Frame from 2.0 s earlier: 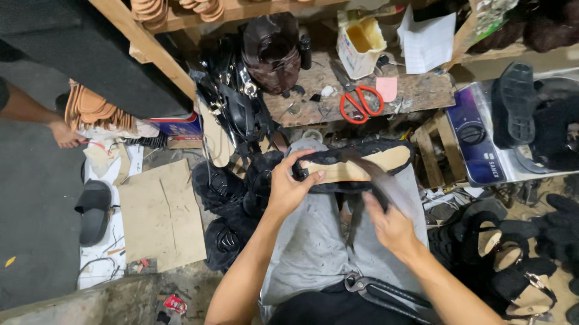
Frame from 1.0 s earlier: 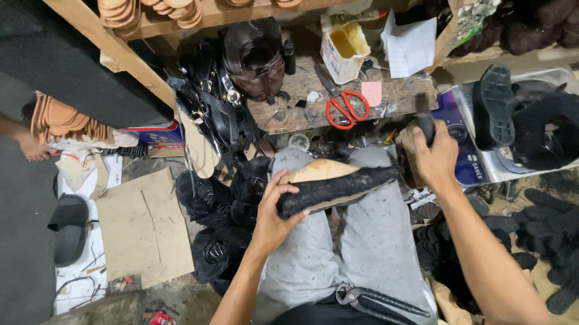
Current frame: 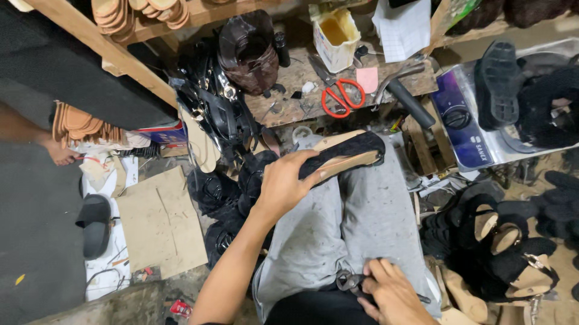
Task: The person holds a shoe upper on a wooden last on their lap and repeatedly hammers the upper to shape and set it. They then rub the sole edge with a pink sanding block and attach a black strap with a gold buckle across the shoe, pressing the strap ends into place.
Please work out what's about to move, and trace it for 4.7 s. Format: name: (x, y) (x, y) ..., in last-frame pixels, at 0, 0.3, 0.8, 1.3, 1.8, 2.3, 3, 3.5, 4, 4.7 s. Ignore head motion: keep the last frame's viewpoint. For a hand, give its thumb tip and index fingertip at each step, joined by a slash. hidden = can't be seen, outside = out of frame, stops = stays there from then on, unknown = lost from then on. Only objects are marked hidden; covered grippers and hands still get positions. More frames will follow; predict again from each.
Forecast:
black shoe upper on wooden last: (342, 155) (341, 160) (336, 171) (338, 179) (343, 176) (348, 176) (354, 176) (357, 177) (360, 172) (367, 166)
metal lasting pincers: (364, 286) (366, 258) (331, 227) (325, 239) (337, 236) (345, 228) (354, 224) (354, 221) (359, 210) (367, 198)
left hand: (321, 175)/(316, 155) (321, 177)/(321, 158) (310, 205)/(311, 175) (310, 215)/(318, 185) (315, 205)/(320, 180) (321, 202)/(328, 178) (329, 204)/(334, 180) (337, 199)/(340, 176) (337, 199)/(342, 173) (351, 185)/(358, 160)
right hand: (362, 302)/(366, 289) (362, 270)/(358, 258) (356, 234)/(345, 214) (344, 237)/(343, 227) (349, 233)/(350, 222) (356, 229)/(353, 220) (355, 227)/(361, 218) (364, 225)/(363, 218) (364, 217)/(368, 210) (377, 209)/(379, 202)

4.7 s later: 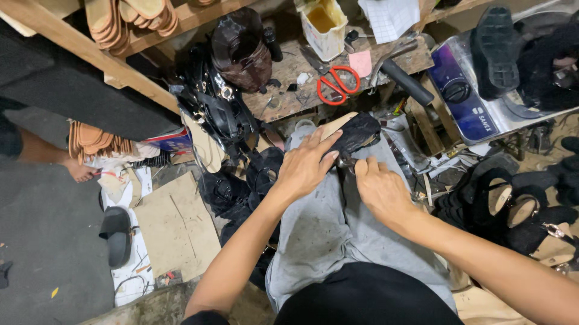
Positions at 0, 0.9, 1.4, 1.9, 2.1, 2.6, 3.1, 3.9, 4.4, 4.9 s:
black shoe upper on wooden last: (349, 135) (358, 134) (362, 132) (368, 130) (366, 129) (348, 137) (350, 154) stops
cobbler's hammer with black handle: (401, 78) (401, 78) (401, 78) (401, 78) (401, 78) (396, 74) (537, 157) (418, 168) (388, 192) (351, 202)
metal lasting pincers: (352, 167) (374, 156) (375, 153) (377, 152) (368, 196) (374, 266) stops
left hand: (335, 156)/(340, 130) (349, 150)/(356, 121) (357, 146)/(366, 118) (366, 139)/(375, 112) (363, 141)/(373, 113) (331, 182)/(323, 132) (331, 178)/(329, 149) (330, 183)/(328, 153) stops
right hand: (367, 179)/(368, 172) (382, 172)/(384, 162) (387, 169)/(392, 160) (397, 167)/(399, 156) (379, 210)/(386, 203) (404, 91)/(417, 67) (464, 157)/(460, 153) (395, 177)/(398, 175) (365, 200)/(371, 193) (350, 210)/(354, 197)

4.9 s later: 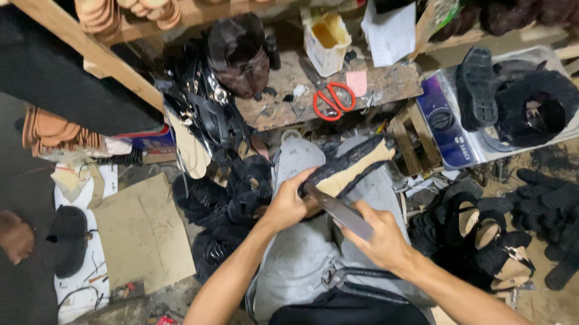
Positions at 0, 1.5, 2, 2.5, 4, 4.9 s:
black shoe upper on wooden last: (348, 171) (333, 154) (316, 157) (316, 164) (305, 182) (341, 216)
cobbler's hammer with black handle: (346, 215) (383, 104) stops
metal lasting pincers: (360, 281) (360, 281) (360, 281) (360, 281) (342, 281) (378, 207)
left hand: (326, 195)/(325, 168) (281, 175)/(304, 144) (281, 154)/(334, 150) (275, 160)/(333, 155) (306, 158)/(273, 111) (341, 192)/(344, 165)
right hand: (347, 224)/(352, 211) (371, 118)/(365, 130) (363, 209)/(356, 195) (374, 216)/(363, 211) (343, 301)/(340, 280) (400, 238)/(388, 215)

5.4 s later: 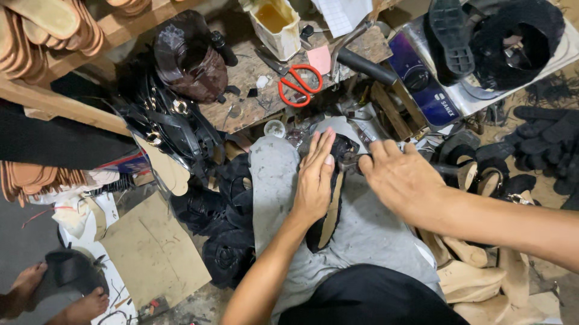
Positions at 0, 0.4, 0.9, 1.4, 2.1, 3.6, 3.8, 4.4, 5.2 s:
black shoe upper on wooden last: (331, 194) (328, 190) (324, 193) (323, 196) (320, 195) (301, 189) (299, 191) (301, 189) (305, 191)
cobbler's hammer with black handle: (358, 63) (358, 63) (358, 63) (358, 63) (358, 63) (402, 175) (355, 163) (377, 159) (377, 116)
metal lasting pincers: (358, 162) (356, 159) (354, 157) (352, 159) (367, 267) stops
left hand: (328, 159)/(332, 133) (332, 152)/(334, 127) (330, 151)/(334, 126) (328, 151)/(333, 131) (330, 154)/(325, 129) (326, 172)/(321, 130) (325, 170)/(320, 130) (326, 171)/(321, 131) (329, 175)/(322, 133)
right hand: (386, 181)/(377, 165) (379, 173)/(372, 156) (360, 172)/(371, 161) (353, 173)/(363, 163) (360, 107)/(362, 107) (372, 177)/(374, 169) (361, 181)/(367, 164) (364, 176)/(368, 167) (373, 137)/(385, 145)

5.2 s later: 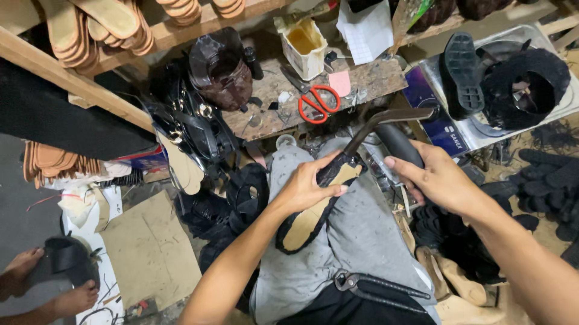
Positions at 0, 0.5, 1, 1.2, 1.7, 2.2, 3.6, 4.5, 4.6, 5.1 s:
black shoe upper on wooden last: (318, 203) (317, 198) (290, 135) (294, 157) (307, 168) (312, 172) (288, 193) (291, 204) (292, 203) (297, 206)
cobbler's hammer with black handle: (394, 140) (371, 96) stops
metal lasting pincers: (375, 288) (375, 288) (375, 288) (351, 281) (372, 243) (359, 210) (310, 231) (317, 221) (311, 223) (312, 226)
left hand: (343, 190)/(340, 150) (324, 166)/(306, 133) (309, 153)/(264, 104) (313, 172)/(271, 127) (327, 178)/(299, 144) (326, 186)/(302, 149) (240, 172)/(270, 185) (280, 208)/(287, 196) (281, 210)/(287, 198) (287, 224)/(291, 199)
right hand: (390, 158)/(399, 167) (373, 111)/(382, 98) (360, 193)/(358, 187) (362, 293)/(363, 277) (368, 258)/(362, 250) (346, 213)/(352, 217) (320, 242)/(315, 246) (326, 239)/(324, 227) (338, 239)/(327, 223) (331, 238)/(328, 227)

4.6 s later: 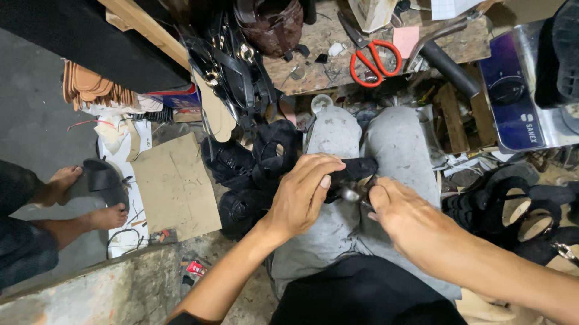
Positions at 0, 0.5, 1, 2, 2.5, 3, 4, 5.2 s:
black shoe upper on wooden last: (344, 173) (347, 177) (353, 178) (353, 181) (351, 185) (345, 186) (350, 160) (380, 139)
cobbler's hammer with black handle: (442, 62) (442, 62) (442, 62) (442, 62) (442, 62) (442, 62) (438, 56) (347, 150)
metal lasting pincers: (364, 199) (355, 199) (355, 203) (349, 208) (344, 214) (334, 220) (341, 268) (341, 268)
left hand: (330, 178)/(339, 166) (332, 193)/(342, 168) (337, 194)/(349, 170) (340, 197)/(347, 176) (339, 199)/(343, 179) (324, 206)/(334, 181) (321, 185)/(310, 142) (351, 152)/(321, 122)
right hand: (384, 219)/(375, 200) (370, 215)/(370, 203) (362, 216)/(371, 202) (354, 224)/(363, 213) (345, 226)/(355, 216) (332, 233)/(340, 227) (441, 78)/(465, 57) (356, 180)/(363, 164)

